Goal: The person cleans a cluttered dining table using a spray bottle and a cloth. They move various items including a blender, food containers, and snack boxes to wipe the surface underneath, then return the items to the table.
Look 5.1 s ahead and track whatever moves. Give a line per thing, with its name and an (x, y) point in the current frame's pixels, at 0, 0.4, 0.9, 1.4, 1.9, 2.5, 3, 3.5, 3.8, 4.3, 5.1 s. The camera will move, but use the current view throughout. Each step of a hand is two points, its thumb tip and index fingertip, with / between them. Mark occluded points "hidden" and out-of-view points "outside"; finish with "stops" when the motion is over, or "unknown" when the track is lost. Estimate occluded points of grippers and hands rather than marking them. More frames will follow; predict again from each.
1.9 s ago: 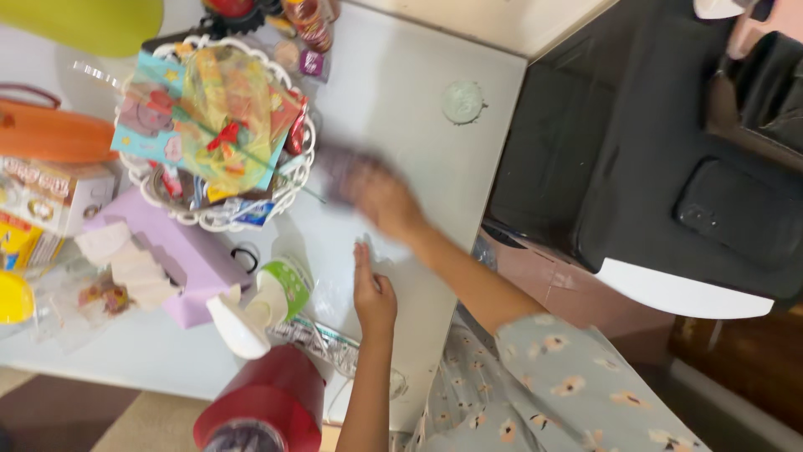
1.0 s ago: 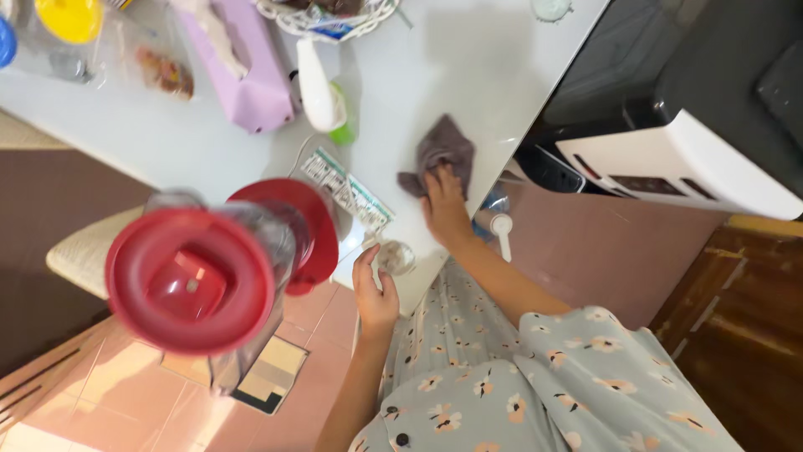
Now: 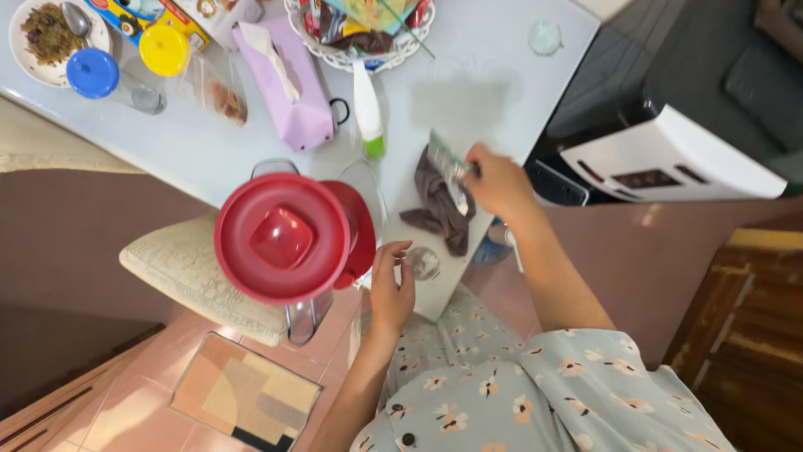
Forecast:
gray-purple cloth: (442, 203) (442, 203) (442, 203) (442, 203) (432, 192) (379, 265) (418, 219) (425, 234) stops
red blender: (295, 241) (295, 241) (295, 241) (321, 211) (321, 208) (314, 211) (315, 212) (313, 211) (313, 211) (314, 218) (301, 241)
white and green sachet strip: (449, 166) (363, 11) (373, 29) stops
white blender power cord: (376, 201) (376, 201) (376, 201) (376, 201) (376, 201) (376, 201) (376, 201) (385, 287) (345, 311) (313, 333) (195, 195)
left hand: (405, 261)/(408, 243) (407, 217)/(405, 200) (350, 349)/(330, 350) (285, 259)/(277, 242) (337, 261)/(280, 246) (317, 260)/(281, 236) (285, 248)/(295, 228) (388, 303)/(386, 289) (332, 344)/(333, 334) (273, 386)/(278, 382) (222, 259)/(176, 225)
right hand: (468, 173)/(472, 161) (395, 31)/(401, 22) (414, 137)/(415, 137) (371, 252)/(380, 208) (430, 202)/(442, 191) (391, 266)/(391, 253) (394, 254)/(399, 237) (375, 292)/(384, 290) (386, 286)/(385, 278) (328, 298)/(350, 239) (396, 202)/(389, 195)

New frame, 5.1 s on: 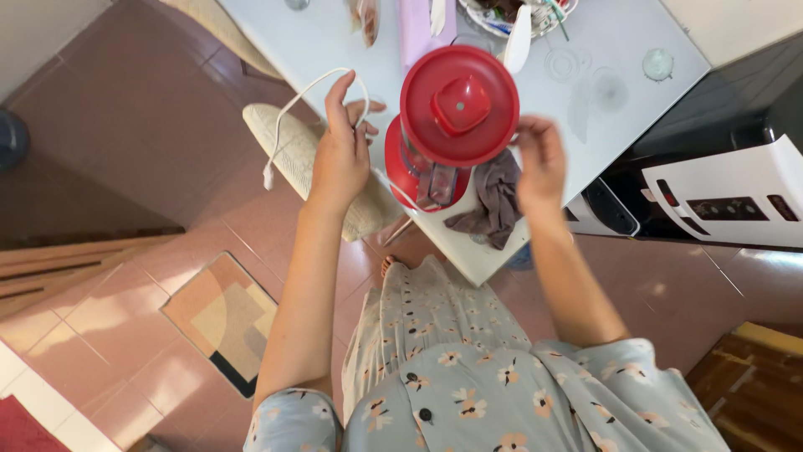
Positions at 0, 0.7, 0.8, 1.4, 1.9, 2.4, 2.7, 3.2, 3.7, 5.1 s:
red blender: (449, 123) (449, 123) (449, 123) (449, 123) (449, 123) (428, 141) (425, 138) (478, 156) (713, 57) outside
white blender power cord: (329, 78) outside outside outside (430, 32) (506, 186) hidden hidden hidden hidden
left hand: (357, 127)/(346, 73) (367, 121)/(356, 51) (364, 134)/(349, 69) (337, 179)/(340, 160) (358, 137)/(341, 112) (379, 138)/(380, 138) (383, 149)/(387, 148) (457, 148)/(453, 130) (651, 31)/(632, 39) outside/(659, 14)
right hand: (524, 131)/(519, 124) (393, 57)/(390, 54) (388, 50)/(387, 46) outside (465, 7)/(468, 4) (483, 157)/(481, 149) (452, 170)/(457, 149) (494, 185)/(509, 161) (648, 131)/(642, 126) (725, 65)/(715, 73)

